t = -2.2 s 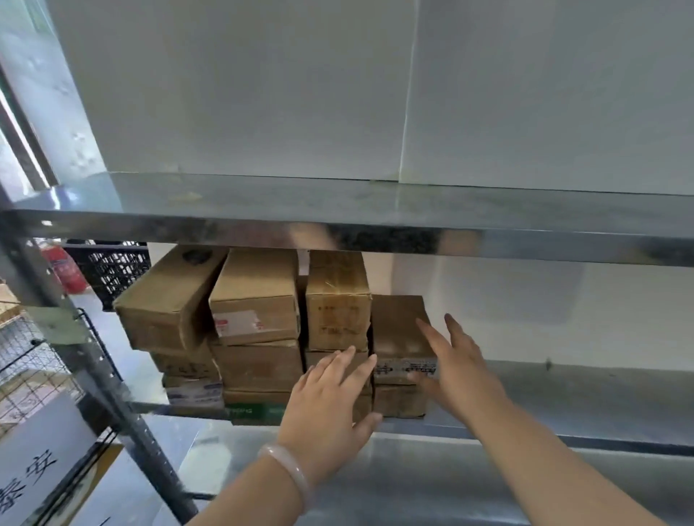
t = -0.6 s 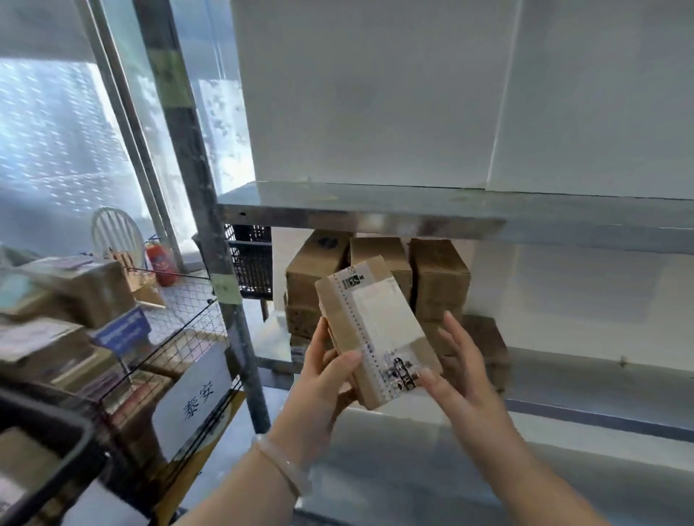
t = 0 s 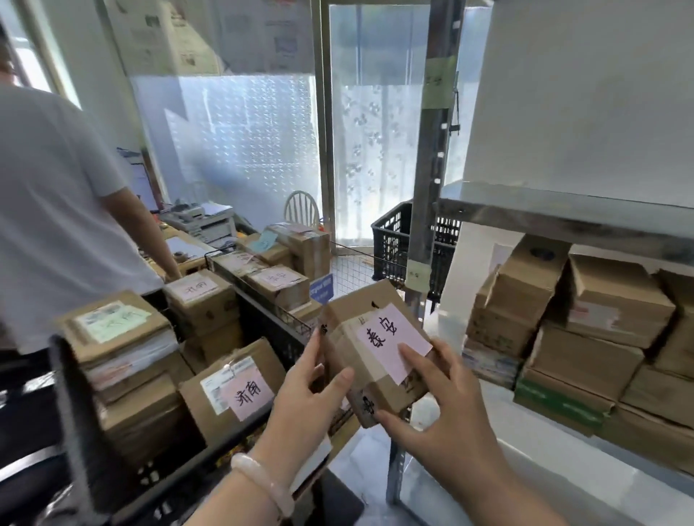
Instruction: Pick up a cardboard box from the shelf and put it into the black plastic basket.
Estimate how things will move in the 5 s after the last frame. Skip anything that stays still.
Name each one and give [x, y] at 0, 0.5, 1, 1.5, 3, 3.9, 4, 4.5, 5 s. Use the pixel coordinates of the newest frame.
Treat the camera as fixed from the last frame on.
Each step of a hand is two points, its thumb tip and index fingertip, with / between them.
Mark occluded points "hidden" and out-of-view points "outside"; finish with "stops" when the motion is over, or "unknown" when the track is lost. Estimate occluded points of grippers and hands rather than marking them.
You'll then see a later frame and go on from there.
small cardboard box with printed white tape and pink note: [374, 351] [338, 285] [346, 266] [322, 294] [341, 297] stops
left hand: [353, 364]/[323, 319] [279, 341]/[252, 308] [292, 296]/[275, 270] [298, 287]/[284, 263] [637, 403]/[629, 338] outside outside outside outside
right hand: [381, 424]/[399, 346] [337, 321]/[353, 280] [342, 278]/[355, 258] [325, 320]/[326, 291] [654, 405]/outside outside outside outside outside

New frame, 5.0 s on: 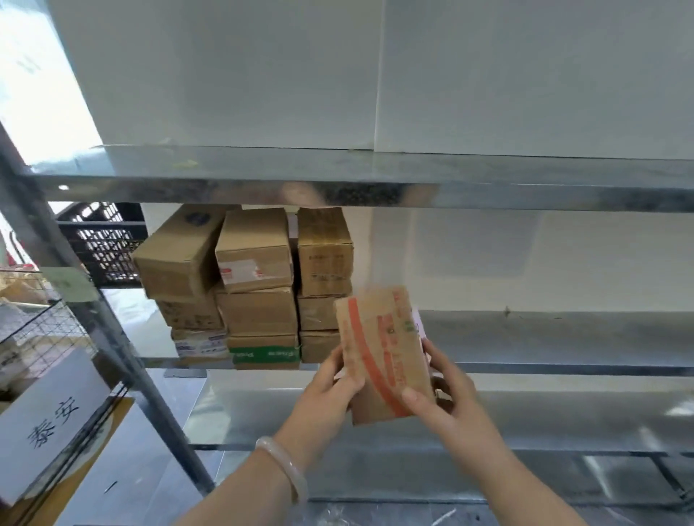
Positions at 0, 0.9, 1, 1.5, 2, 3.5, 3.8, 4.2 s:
cardboard box with red stripe and pink note: [383, 354] outside outside outside outside outside outside outside
left hand: [368, 371]/[363, 341] outside outside outside outside outside outside [94, 349]/[73, 297]
right hand: [398, 395]/[417, 340] outside outside outside outside outside outside [93, 357]/[127, 283]

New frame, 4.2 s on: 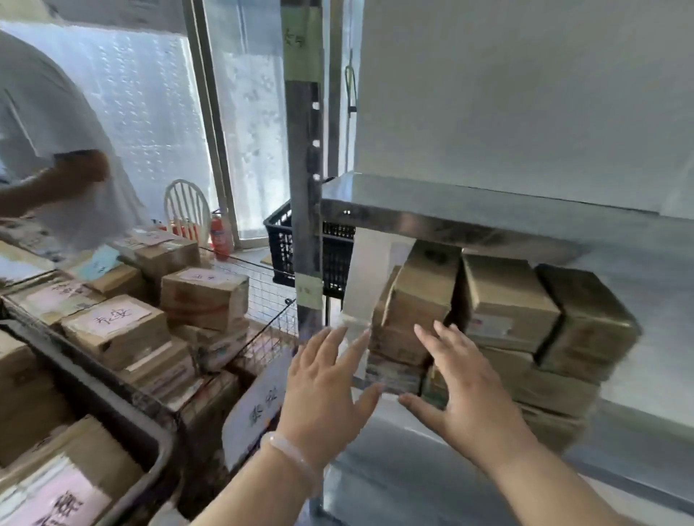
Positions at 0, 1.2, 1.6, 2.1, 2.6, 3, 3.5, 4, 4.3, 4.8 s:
taped cardboard box with blue 济南 note: hidden outside outside outside [579, 516] outside outside outside outside outside
left hand: [381, 379]/[367, 322] outside/[608, 314] outside/[622, 340] [616, 421]/[608, 377] [529, 502]/[404, 408] outside/[165, 482] outside outside outside outside
right hand: [401, 395]/[418, 322] [678, 407]/outside outside outside outside/[565, 445] outside/[315, 501] [18, 476]/[56, 367] outside outside [32, 370]/[27, 304]

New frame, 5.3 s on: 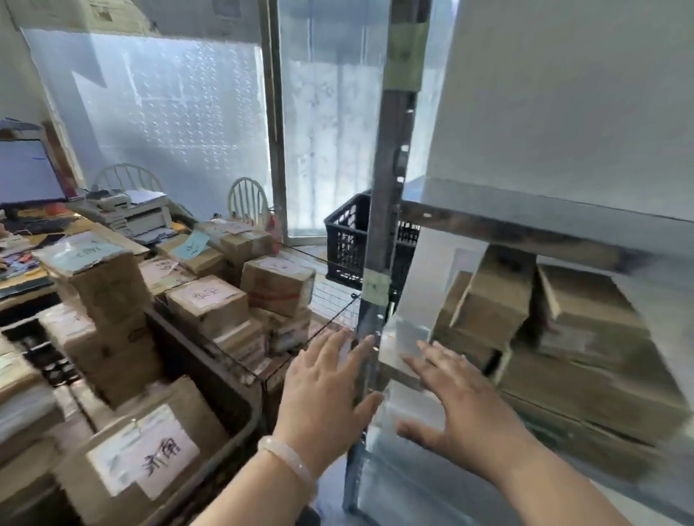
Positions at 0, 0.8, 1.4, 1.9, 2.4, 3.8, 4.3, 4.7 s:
plain cardboard box with pink 济南 note: [648, 387] [648, 387] outside outside outside [90, 448] outside outside
left hand: [382, 388]/[368, 327] [660, 465]/[635, 399] outside/[663, 370] outside outside/[682, 439] outside outside outside
right hand: [396, 424]/[402, 344] [668, 430]/outside outside outside outside [102, 525]/[138, 393] outside/[10, 495] outside

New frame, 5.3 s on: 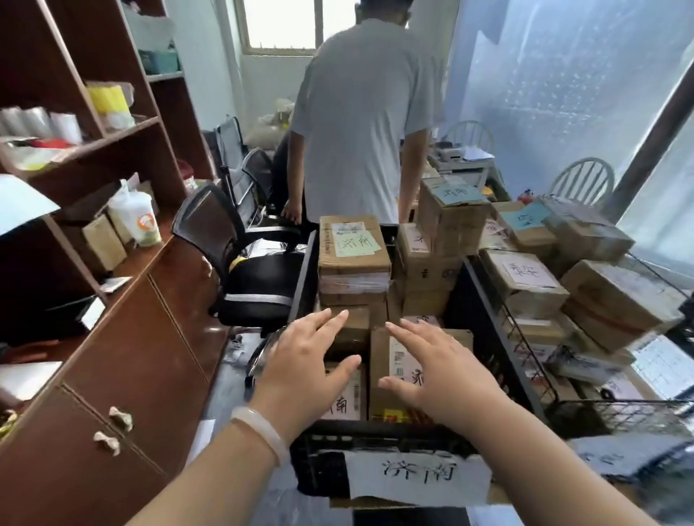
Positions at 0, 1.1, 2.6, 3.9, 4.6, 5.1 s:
cardboard box with torn label and blue 泰安 note: hidden hidden hidden [564, 483] [655, 311] [590, 341]

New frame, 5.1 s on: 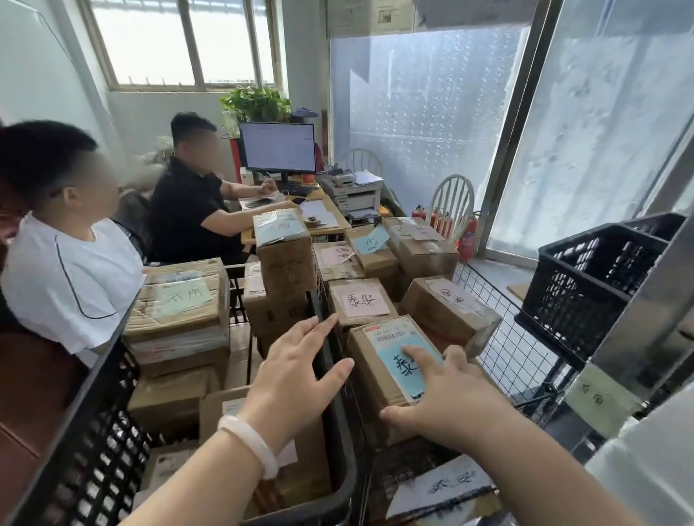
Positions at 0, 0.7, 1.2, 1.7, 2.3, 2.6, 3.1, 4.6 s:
cardboard box with torn label and blue 泰安 note: [398, 369] [401, 355] [410, 369] [400, 392] [396, 402] stops
left hand: [347, 356]/[330, 307] [346, 356]/[332, 310] [352, 353]/[338, 306] [349, 346]/[338, 301] [361, 365]/[352, 316] [402, 400]/[402, 334] outside unknown
right hand: [382, 411]/[404, 342] [419, 402]/[408, 324] [460, 395]/[394, 339] [463, 413]/[382, 352] [417, 408]/[392, 339] [425, 445]/[437, 355] outside unknown

